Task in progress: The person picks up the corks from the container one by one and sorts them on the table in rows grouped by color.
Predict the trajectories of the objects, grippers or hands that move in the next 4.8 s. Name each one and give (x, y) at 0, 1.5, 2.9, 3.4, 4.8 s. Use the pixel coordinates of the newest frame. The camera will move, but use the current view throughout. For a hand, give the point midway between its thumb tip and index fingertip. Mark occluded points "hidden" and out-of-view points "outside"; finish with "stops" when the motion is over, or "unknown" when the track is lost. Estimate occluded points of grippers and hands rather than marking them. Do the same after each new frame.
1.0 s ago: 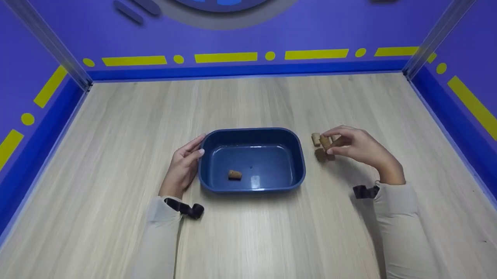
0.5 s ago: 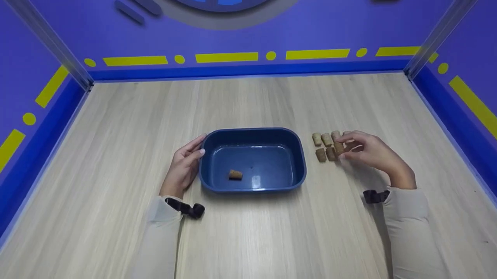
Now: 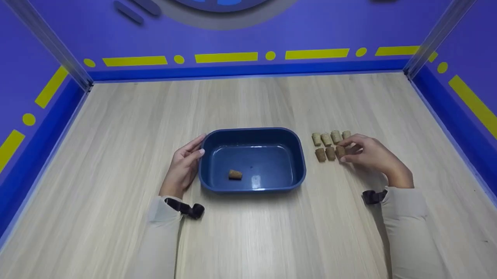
right hand: (343, 155) (343, 154) (274, 142) (247, 156) (237, 170)

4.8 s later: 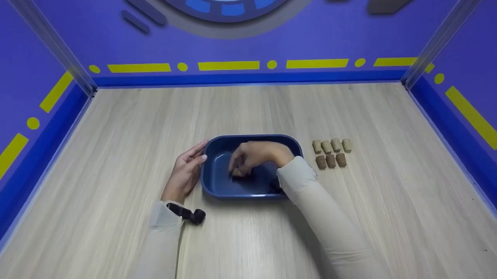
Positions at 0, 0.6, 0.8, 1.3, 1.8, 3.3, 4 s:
dark brown cork: (238, 173) (253, 153) (263, 146) (292, 143) (313, 145) (349, 157) (353, 159)
right hand: (238, 176) (255, 158) (266, 152) (293, 148) (315, 149) (349, 160) (353, 161)

